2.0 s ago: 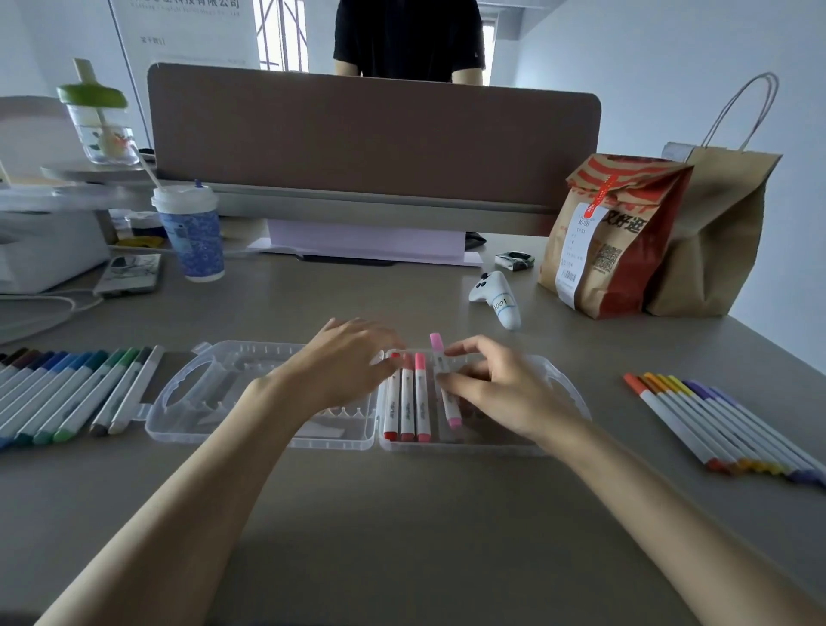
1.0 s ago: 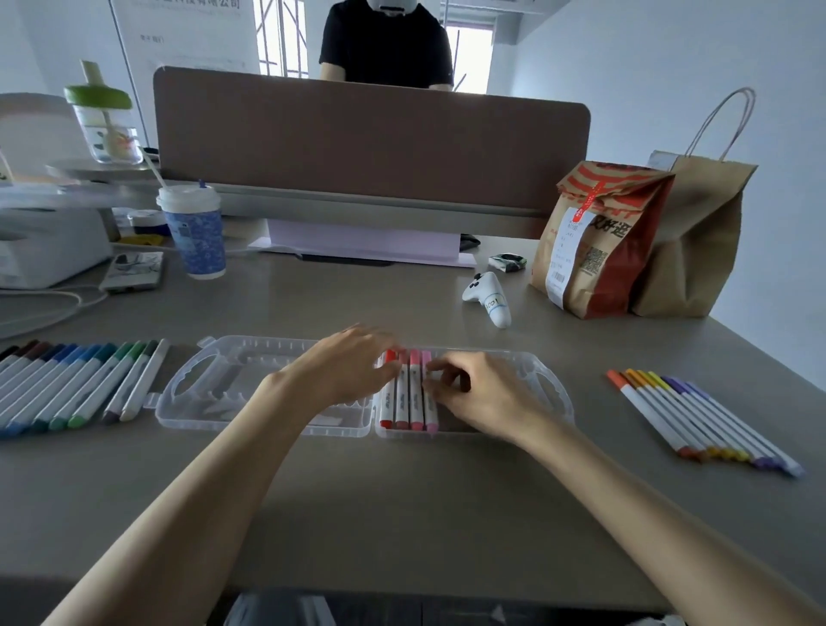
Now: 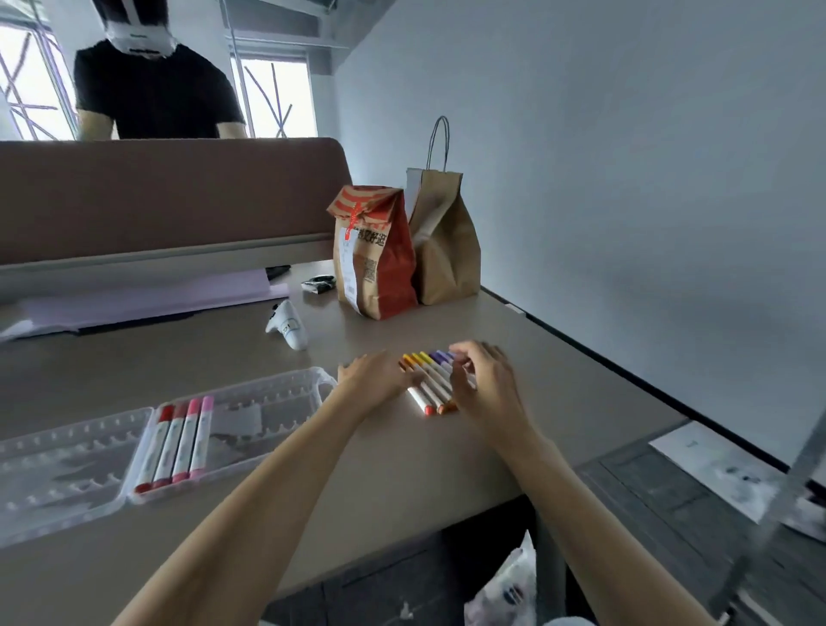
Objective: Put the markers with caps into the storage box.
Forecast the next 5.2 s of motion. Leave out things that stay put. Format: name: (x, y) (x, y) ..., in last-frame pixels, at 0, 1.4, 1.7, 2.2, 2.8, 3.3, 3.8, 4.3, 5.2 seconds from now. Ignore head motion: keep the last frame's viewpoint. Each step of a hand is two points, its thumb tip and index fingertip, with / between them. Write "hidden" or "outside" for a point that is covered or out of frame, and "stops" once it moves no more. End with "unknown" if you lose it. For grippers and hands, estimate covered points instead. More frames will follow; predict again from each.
red-orange-capped marker: (417, 391) (353, 351) (311, 345) (203, 390) (205, 414) (214, 434) stops
tan-orange-capped marker: (427, 388) (409, 378) (378, 362) (247, 340) (244, 370) (240, 370) (238, 402) (226, 429) (229, 434)
left hand: (423, 370)/(395, 374) (354, 340)/(359, 362) (313, 336)/(316, 351) (219, 382)/(205, 394) (219, 403)/(213, 373) (229, 417)/(225, 383) (203, 402)/(216, 385) (198, 404)/(211, 393) (256, 393)/(263, 397)
right hand: (454, 353)/(447, 353) (418, 384)/(413, 374) (389, 375)/(378, 364) (246, 340)/(233, 343) (242, 361)/(242, 370) (241, 363)/(240, 375) (234, 392)/(246, 371) (225, 406)/(232, 404) (348, 361)/(345, 329)

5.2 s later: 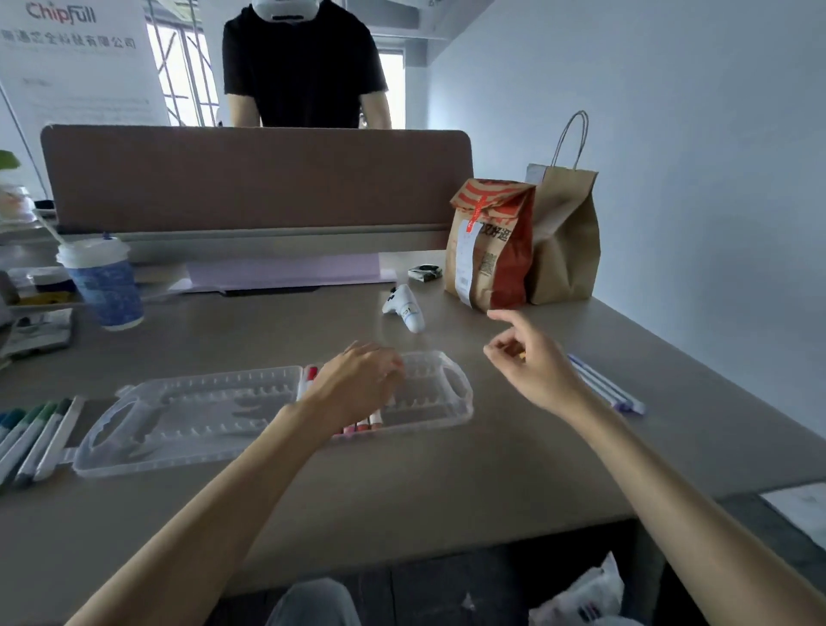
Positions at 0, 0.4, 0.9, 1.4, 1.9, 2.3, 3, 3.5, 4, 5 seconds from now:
bright orange-capped marker: (559, 384) (559, 384) (536, 392) (544, 346) (528, 310) (434, 318) (381, 384) (387, 395) (387, 397) (397, 389)
golden yellow-capped marker: (562, 379) (562, 379) (562, 379) (562, 379) (544, 373) (477, 322) (418, 339) (413, 348) (409, 358) (408, 370)
left hand: (398, 366)/(399, 371) (572, 370)/(539, 382) (551, 380)/(530, 377) (545, 349)/(546, 366) (533, 314)/(536, 317) (443, 316)/(438, 309) (395, 365)/(373, 334) (395, 375)/(383, 351) (392, 377)/(386, 359) (369, 366)/(380, 354)
right hand: (486, 350)/(483, 318) (597, 367)/(581, 361) (599, 373)/(588, 359) (583, 375)/(582, 369) (554, 372)/(559, 376) (476, 324)/(468, 325) (415, 340)/(408, 341) (409, 347)/(402, 348) (402, 349)/(404, 332) (402, 359)/(403, 346)

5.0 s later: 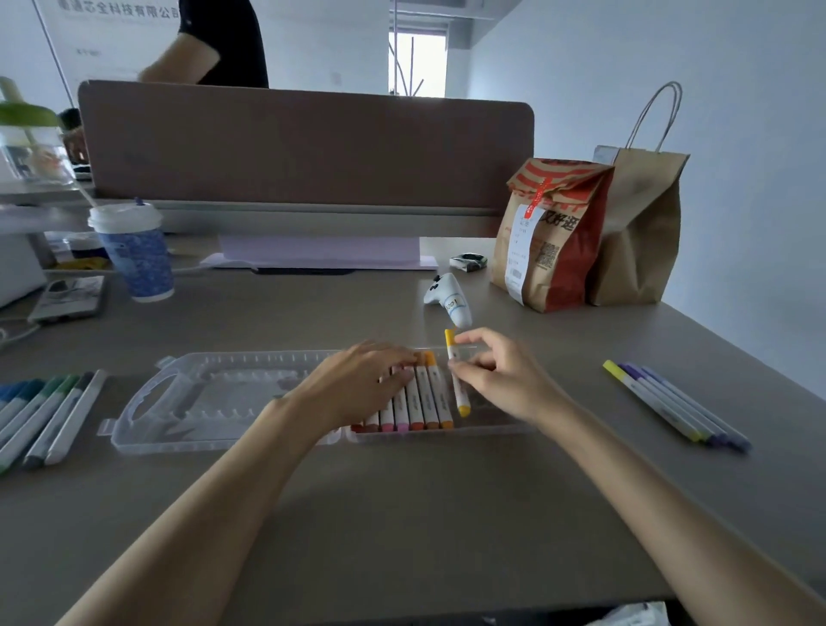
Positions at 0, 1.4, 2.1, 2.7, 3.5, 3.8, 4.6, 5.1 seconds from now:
golden yellow-capped marker: (457, 373) (457, 394) stops
lemon yellow-capped marker: (650, 400) (650, 400) (669, 400) (639, 389) (504, 323) (433, 326) (459, 380) (467, 392)
dark purple-capped marker: (669, 403) (669, 403) (669, 403) (679, 394) (592, 338) (481, 303) (484, 323) (494, 330)
left hand: (411, 364)/(422, 351) (642, 401)/(621, 403) (692, 387)/(634, 394) (652, 379)/(628, 395) (517, 314)/(513, 336) (444, 320)/(446, 331) (468, 368)/(444, 328) (469, 372)/(465, 345)
right hand: (449, 359)/(450, 344) (710, 397)/(697, 381) (740, 392)/(715, 384) (706, 396)/(695, 397) (610, 348)/(605, 347) (497, 313)/(489, 302) (498, 335)/(486, 324) (504, 334)/(501, 330)

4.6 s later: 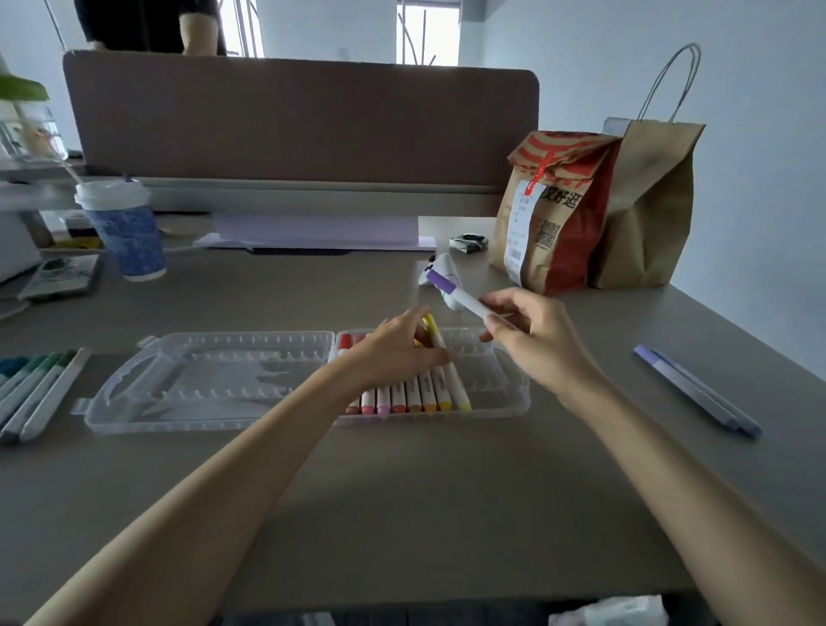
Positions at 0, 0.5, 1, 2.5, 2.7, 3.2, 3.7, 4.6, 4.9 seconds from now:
dark purple-capped marker: (472, 303) (483, 312) (494, 315) (463, 369) (477, 377) stops
lavender-capped marker: (687, 387) (687, 387) (687, 387) (687, 387) (687, 387) (687, 387) (661, 393) (636, 342) (623, 327)
pale periwinkle-capped marker: (706, 392) (706, 392) (706, 392) (706, 392) (706, 392) (706, 392) (706, 392) (680, 382) (728, 368)
left hand: (455, 351)/(434, 309) (456, 354)/(455, 327) (463, 373)/(448, 329) (444, 370)/(429, 324) (449, 356)/(443, 337) (698, 373)/(661, 380) (677, 377)/(663, 388) (662, 344)/(646, 355) (652, 321)/(631, 325)
right hand: (487, 316)/(474, 305) (494, 316)/(490, 311) (491, 320)/(480, 309) (458, 362)/(454, 353) (499, 349)/(491, 341) (764, 383)/(745, 371) (774, 395)/(752, 382) (694, 392)/(687, 390) (723, 365)/(716, 363)

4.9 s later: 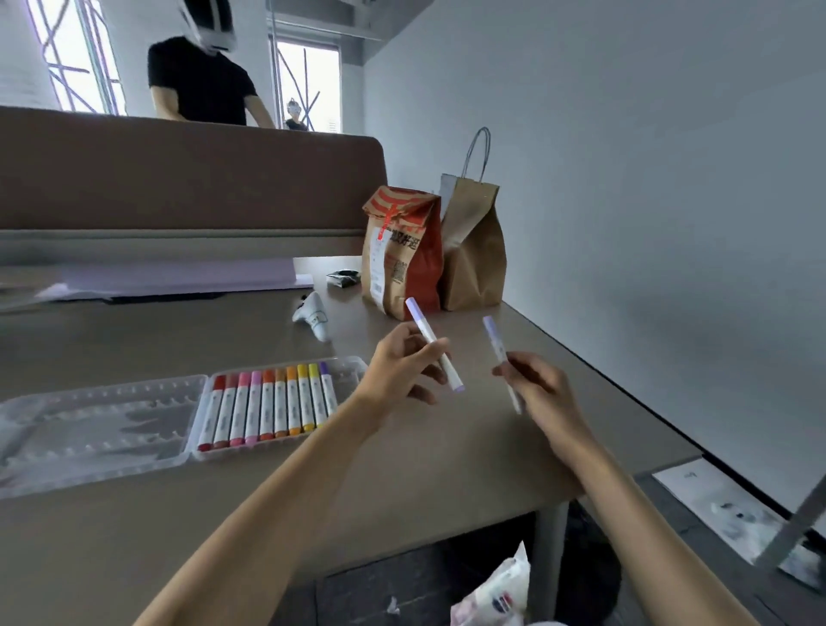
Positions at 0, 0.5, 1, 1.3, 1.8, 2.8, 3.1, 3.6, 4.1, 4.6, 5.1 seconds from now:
clear plastic marker case: (199, 417) (199, 417) (199, 417) (199, 417) (199, 417) (199, 417) (199, 417) (269, 405) (278, 397) stops
lavender-capped marker: (435, 345) (331, 348) (333, 380) (343, 400) (342, 397) (393, 382) stops
pale periwinkle-capped marker: (503, 365) (350, 317) (367, 341) (367, 346) (367, 352) (350, 379) (353, 392) (404, 380) stops
left hand: (446, 339)/(438, 343) (339, 336)/(324, 321) (347, 361)/(324, 319) (354, 371)/(341, 343) (344, 400)/(337, 357) (322, 371)/(327, 352) (323, 377)/(325, 351) (297, 397)/(306, 373) outside outside outside
right hand: (501, 364)/(495, 363) (347, 322)/(349, 306) (363, 339)/(362, 321) (363, 345)/(363, 327) (364, 349)/(363, 333) (341, 367)/(344, 361) (343, 378)/(341, 374) (396, 368)/(391, 366) (71, 448)/(74, 441) outside outside

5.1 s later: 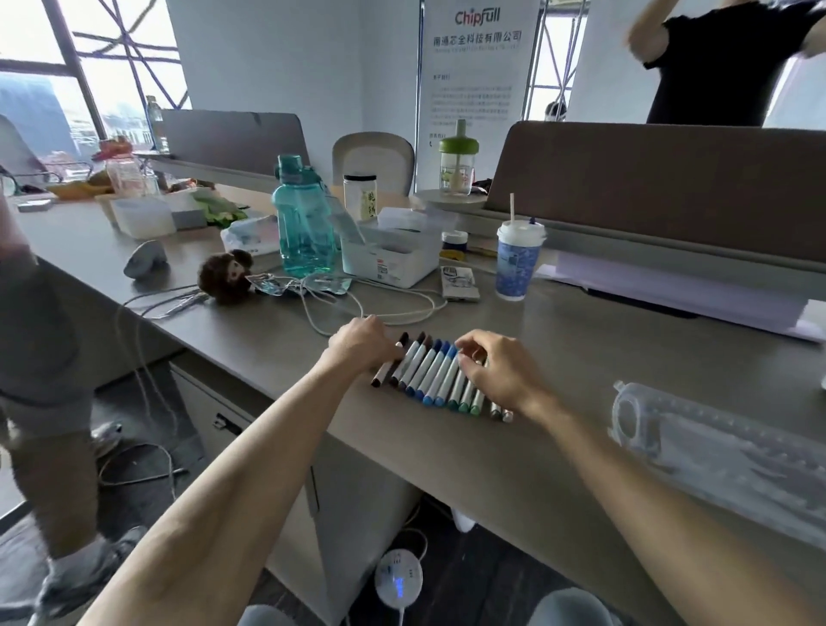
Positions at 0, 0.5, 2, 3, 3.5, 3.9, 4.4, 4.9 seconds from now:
black-capped marker: (388, 360) (355, 344) (440, 346) (640, 416) (649, 416) (645, 418) (643, 424) (648, 427)
brown-capped marker: (407, 359) (406, 362) (524, 323) (752, 415) (731, 422) (731, 429) stops
left hand: (400, 351)/(381, 355) (354, 340)/(359, 350) (439, 340)/(449, 349) (652, 399)/(645, 379) (658, 396)/(662, 375) (655, 396)/(651, 376) (655, 403)/(639, 408) (651, 404)/(646, 405)
right hand: (460, 355)/(454, 346) (411, 338)/(417, 345) (526, 313)/(515, 310) (767, 400)/(749, 393) (743, 402)/(722, 396) (741, 409)/(719, 403) stops

